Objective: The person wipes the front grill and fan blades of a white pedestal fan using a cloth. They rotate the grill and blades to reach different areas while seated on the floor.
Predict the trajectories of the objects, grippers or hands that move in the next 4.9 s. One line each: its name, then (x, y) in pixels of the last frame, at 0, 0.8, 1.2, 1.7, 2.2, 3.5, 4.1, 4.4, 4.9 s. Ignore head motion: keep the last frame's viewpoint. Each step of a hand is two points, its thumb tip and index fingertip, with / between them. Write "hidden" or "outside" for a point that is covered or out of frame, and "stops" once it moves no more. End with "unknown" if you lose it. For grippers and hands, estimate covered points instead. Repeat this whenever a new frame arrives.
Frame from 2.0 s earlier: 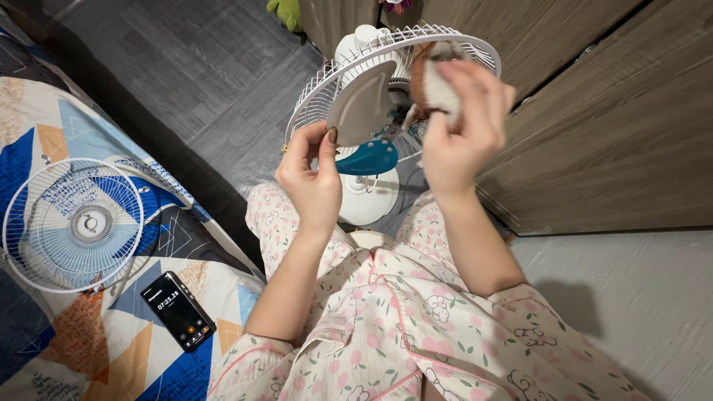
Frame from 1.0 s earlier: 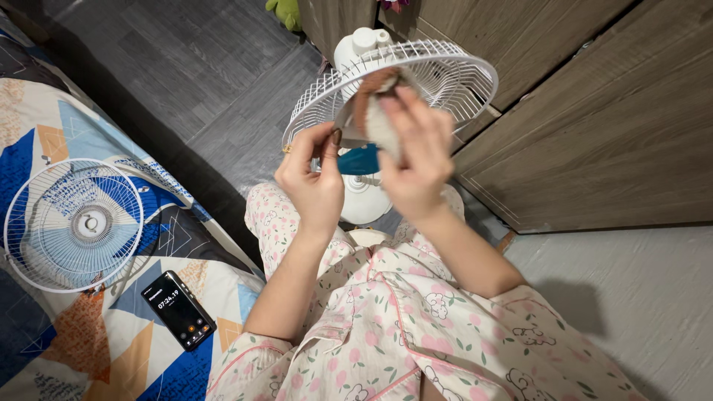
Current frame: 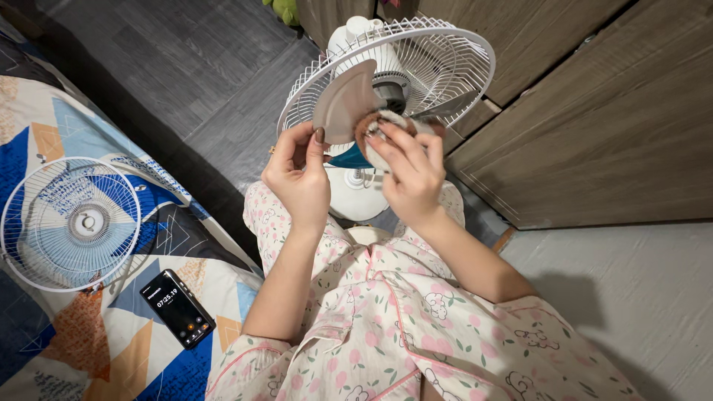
brown and white cloth: (384, 134) (420, 151) (389, 148) (420, 122) (363, 153) (397, 107) (416, 129) (380, 172) (383, 117)
gray and teal fan blade assembly: (362, 116) (358, 139) (365, 121) (373, 129) (376, 112) (369, 122) (375, 121) (381, 119) (363, 112)
left hand: (318, 130)/(317, 125) (301, 149)/(268, 144) (341, 138)/(323, 117) (337, 127)/(337, 122) (326, 119)/(324, 121) (327, 126)/(327, 128) (332, 121)/(331, 124) (331, 120)/(330, 123) (325, 124)/(327, 125)
right hand: (395, 163)/(374, 138) (429, 159)/(423, 140) (408, 165)/(395, 142) (421, 150)/(426, 117) (376, 176)/(362, 152) (405, 141)/(398, 101) (413, 170)/(394, 156) (398, 207)/(374, 195) (384, 151)/(379, 119)

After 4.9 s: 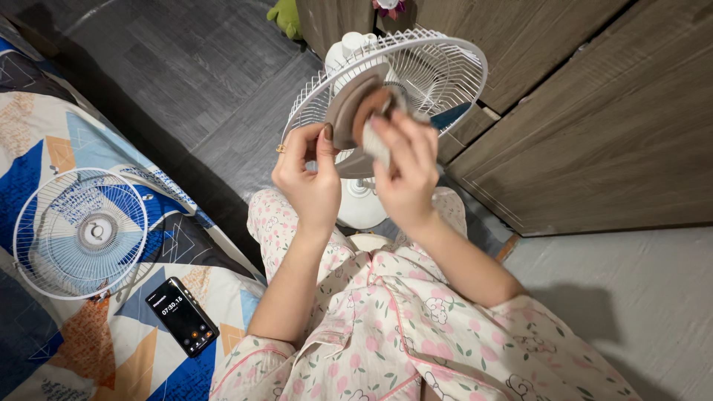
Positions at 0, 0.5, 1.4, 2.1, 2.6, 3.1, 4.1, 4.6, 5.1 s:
brown and white cloth: (381, 120) (399, 125) (348, 121) (375, 145) (408, 153) (425, 160) (386, 155) (393, 113) (373, 148)
gray and teal fan blade assembly: (362, 116) (363, 123) (378, 120) (368, 117) (370, 126) (370, 134) (371, 122) (361, 126) (374, 125)
left hand: (325, 127)/(327, 128) (323, 127)/(323, 128) (320, 138)/(322, 132) (319, 136)/(322, 138) (313, 141)/(317, 141) (312, 148)/(304, 142) (337, 141)/(320, 125) (333, 139)/(334, 123) (335, 134)/(335, 127)
right hand: (383, 154)/(377, 122) (414, 159)/(410, 126) (364, 158)/(347, 130) (375, 176)/(368, 147) (420, 172)/(411, 148) (435, 175)/(427, 152) (402, 171)/(388, 152) (394, 146)/(398, 109) (375, 175)/(363, 162)

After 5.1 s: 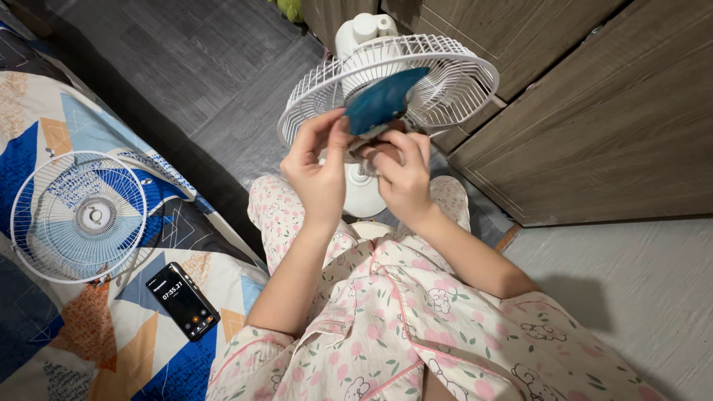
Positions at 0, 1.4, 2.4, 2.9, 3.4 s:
brown and white cloth: (379, 138) (452, 104) (388, 117) (406, 114) (370, 145)
gray and teal fan blade assembly: (381, 114) (381, 123) (365, 110) (369, 121) (372, 114)
left hand: (342, 122)/(342, 115) (340, 133)/(332, 130) (336, 131)/(330, 125) (340, 130)/(335, 123) (330, 124)/(327, 132)
right hand: (381, 165)/(369, 151) (459, 124)/(458, 86) (392, 153)/(375, 126) (408, 150)/(411, 112) (372, 179)/(354, 158)

